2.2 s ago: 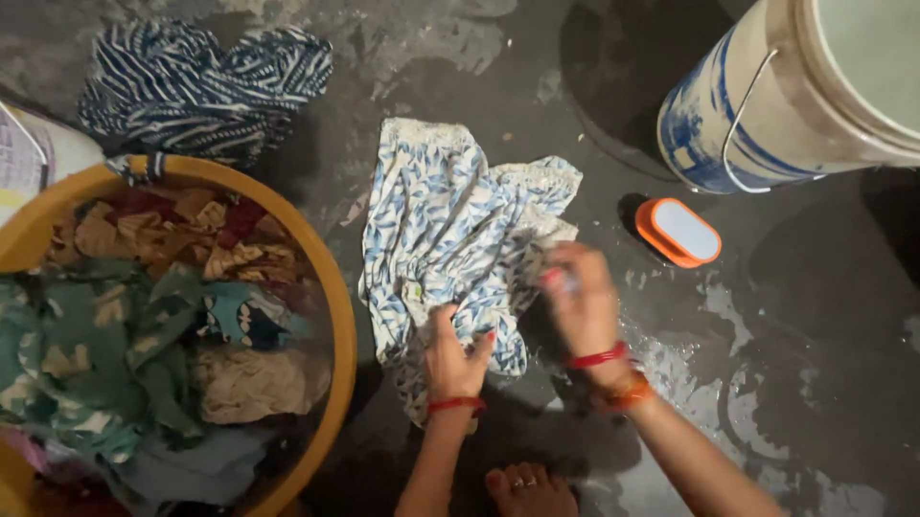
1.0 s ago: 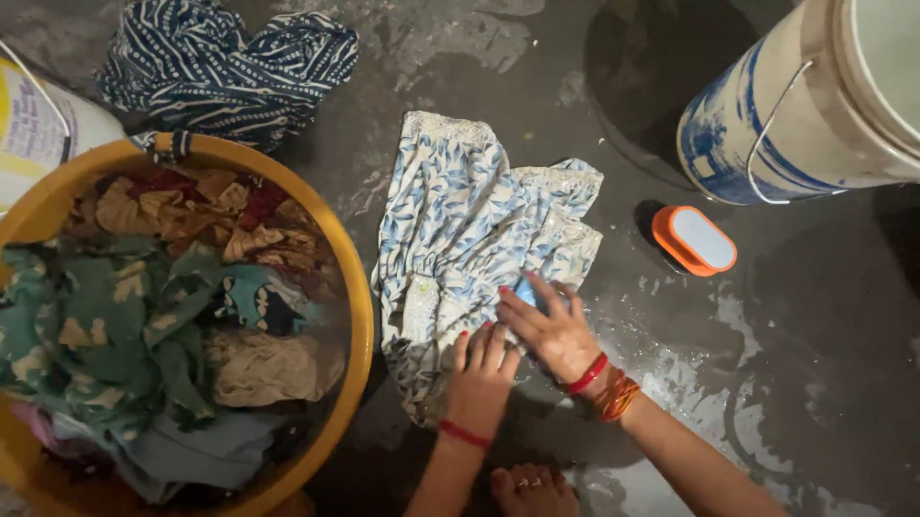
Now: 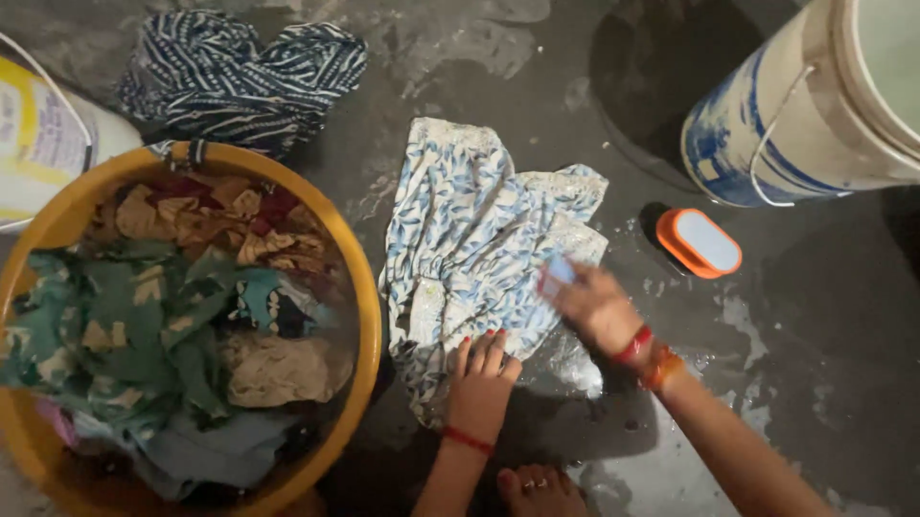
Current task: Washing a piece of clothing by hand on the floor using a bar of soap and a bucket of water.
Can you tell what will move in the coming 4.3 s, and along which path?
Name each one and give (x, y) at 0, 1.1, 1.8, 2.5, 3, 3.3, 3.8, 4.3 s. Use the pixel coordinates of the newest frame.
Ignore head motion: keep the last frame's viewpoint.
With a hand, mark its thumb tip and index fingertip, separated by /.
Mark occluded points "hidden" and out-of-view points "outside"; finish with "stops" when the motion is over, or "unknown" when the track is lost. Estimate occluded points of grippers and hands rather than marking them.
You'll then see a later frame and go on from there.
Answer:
blue soap bar: (561, 276) (634, 419) stops
orange and white scrub brush: (699, 241) (687, 229) (585, 254) (545, 342) (550, 313) (550, 289) (525, 312) (576, 235)
left hand: (509, 375)/(509, 364) (506, 357)/(496, 308) stops
right hand: (570, 304)/(538, 283) (687, 243)/(693, 199) (571, 265)/(567, 236) (533, 348)/(521, 329) (559, 311)/(539, 285) (558, 304)/(523, 283) (534, 333)/(504, 305) (571, 255)/(548, 223)

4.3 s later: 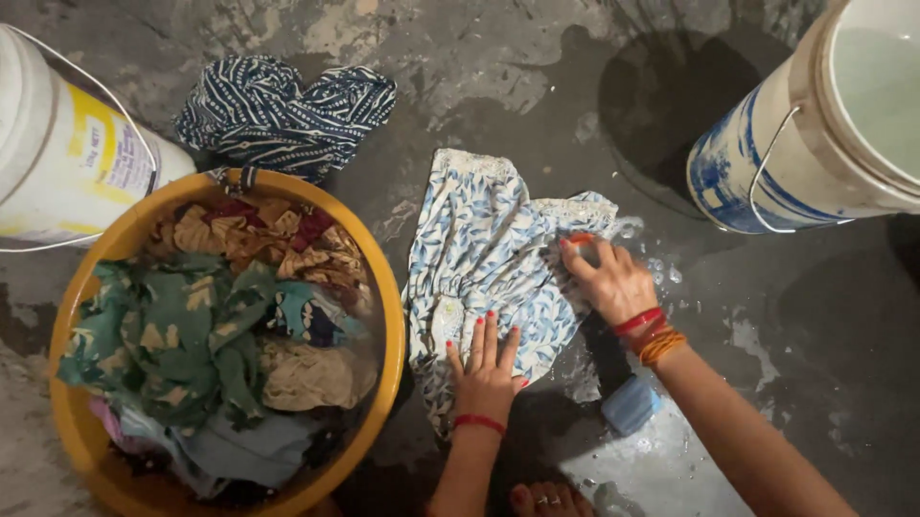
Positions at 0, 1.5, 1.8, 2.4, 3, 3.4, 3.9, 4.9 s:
orange and white scrub brush: (585, 253) (588, 271) (561, 310) (598, 258) (557, 292) (535, 325) (586, 256) (584, 259)
left hand: (525, 381)/(515, 331) (526, 380)/(516, 328) (525, 379)/(516, 329) (526, 382)/(514, 329) (527, 381)/(517, 329) (524, 377)/(511, 331) (526, 381)/(516, 329) (507, 358)/(510, 340)
right hand: (583, 275)/(560, 245) (579, 294)/(577, 271) (560, 329)/(551, 300) (589, 282)/(581, 246) (554, 311)/(538, 287) (542, 338)/(532, 314) (576, 267)/(576, 248) (571, 278)/(587, 231)

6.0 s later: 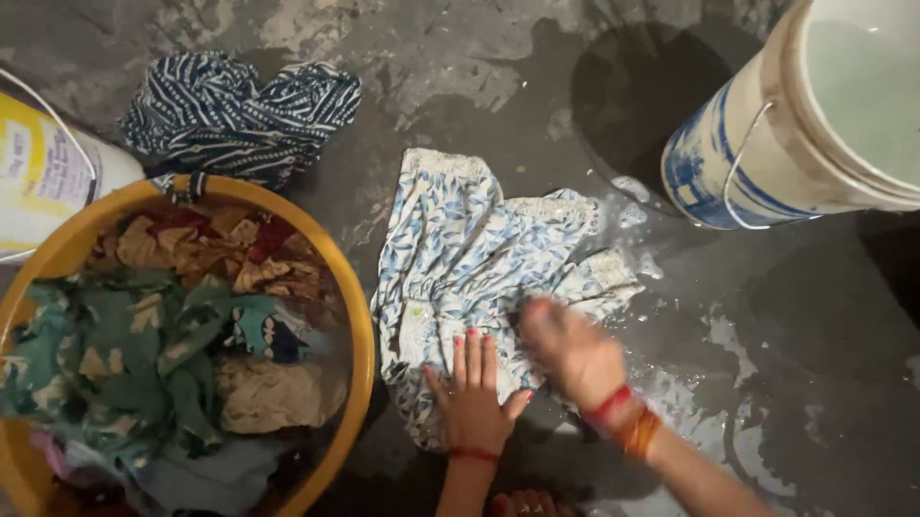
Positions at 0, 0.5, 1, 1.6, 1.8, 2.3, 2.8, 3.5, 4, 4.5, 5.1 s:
white garment with blue leaf print: (482, 280) (487, 288) (488, 285) (485, 282) (484, 284) (487, 280) (489, 284) (485, 287) (493, 288) (488, 283) (514, 260)
orange and white scrub brush: (545, 322) (605, 280) (583, 303) (542, 335) (601, 284) (539, 344) (577, 308) (604, 277) (584, 291) (566, 228) (563, 317)
left hand: (529, 390)/(486, 333) (527, 405)/(489, 342) (528, 402)/(491, 339) (530, 404)/(491, 340) (529, 405)/(492, 340) (529, 401)/(495, 338) (530, 402)/(492, 337) (529, 404)/(491, 340) (536, 405)/(498, 340) (547, 360)/(549, 349) (495, 373)/(444, 326)
right hand: (551, 342)/(532, 315) (606, 300)/(592, 270) (587, 325)/(574, 297) (548, 363)/(519, 330) (595, 297)/(586, 269) (538, 375)/(519, 341) (576, 326)/(563, 295) (592, 294)/(595, 267) (583, 312)/(568, 283) (561, 252)/(576, 203) (557, 341)/(546, 302)

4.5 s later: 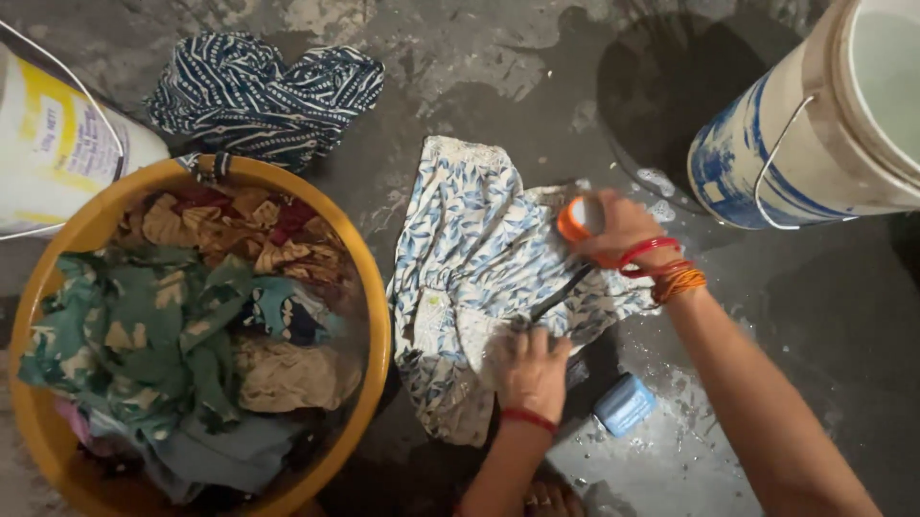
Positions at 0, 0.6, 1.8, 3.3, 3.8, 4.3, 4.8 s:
white garment with blue leaf print: (500, 276) (528, 253) (533, 231) (537, 234) (539, 241) stops
orange and white scrub brush: (582, 221) (576, 312) (597, 240) (522, 297) (523, 321) (521, 326) (513, 344)
left hand: (559, 355)/(561, 345) (505, 367)/(454, 318) (516, 343)/(504, 297) (516, 413)/(503, 371) stops
right hand: (576, 247)/(593, 196) (569, 336)/(560, 297) (581, 260)/(594, 224) (533, 319)/(507, 299) (531, 338)/(504, 320) (527, 341)/(500, 327) (528, 362)/(506, 357)

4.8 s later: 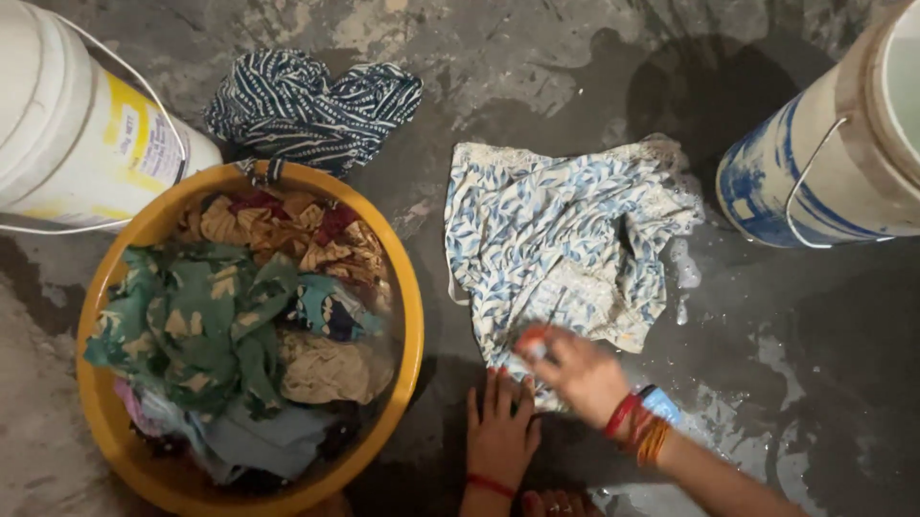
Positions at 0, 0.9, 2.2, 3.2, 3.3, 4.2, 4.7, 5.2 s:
white garment with blue leaf print: (561, 251) (560, 249) (559, 261) (582, 209) (583, 206) (585, 208) (576, 213) (573, 232)
blue soap bar: (657, 405) (657, 405) (657, 405) (637, 390) (629, 383) (519, 305) (535, 346) (603, 450)
orange and white scrub brush: (538, 346) (538, 338) (529, 336) (638, 249) stops
left hand: (538, 420)/(526, 378) (538, 417)/(526, 379) (456, 424)/(441, 445) (524, 394)/(519, 355) (521, 395)/(517, 356) (518, 399)/(516, 362) (516, 395)/(515, 357) (507, 419)/(508, 369)
right hand: (552, 365)/(531, 359) (544, 352)/(534, 324) (533, 352)/(529, 316) (648, 440)/(608, 407) (645, 417)/(606, 392) (541, 319)/(525, 292) (545, 368)/(522, 338) (632, 469)/(580, 438)

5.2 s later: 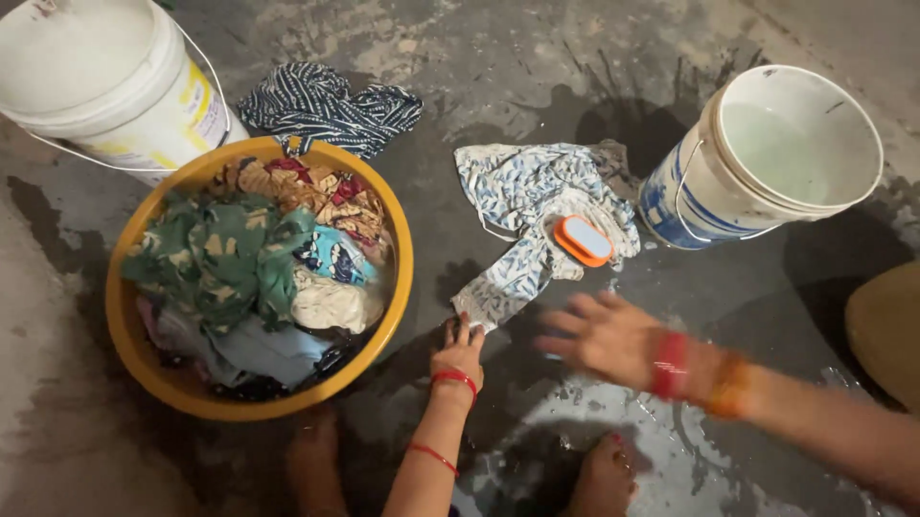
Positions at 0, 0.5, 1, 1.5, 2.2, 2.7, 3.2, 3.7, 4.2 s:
white garment with blue leaf print: (543, 213) (553, 191) (543, 195) (556, 192) (553, 195) (555, 191) (553, 195) (554, 194) (560, 199)
blue soap bar: (556, 349) (339, 282) (266, 282) stops
orange and white scrub brush: (582, 240) (582, 240) (582, 240) (582, 240) (586, 227) (505, 276) (508, 266) (497, 262) (488, 281)
left hand: (478, 370)/(482, 327) (506, 342)/(488, 318) (481, 313)/(481, 297) (511, 296)/(510, 281) (502, 293)/(496, 297) (475, 331)/(473, 315) (466, 345)/(465, 332) stops
right hand: (577, 366)/(539, 343) (321, 295)/(330, 264) (754, 124)/(752, 108) (824, 89)/(820, 107) (581, 241)/(578, 210) (512, 300)/(487, 278) (512, 281)/(488, 265) (507, 278)/(483, 259) (499, 295)/(470, 279)

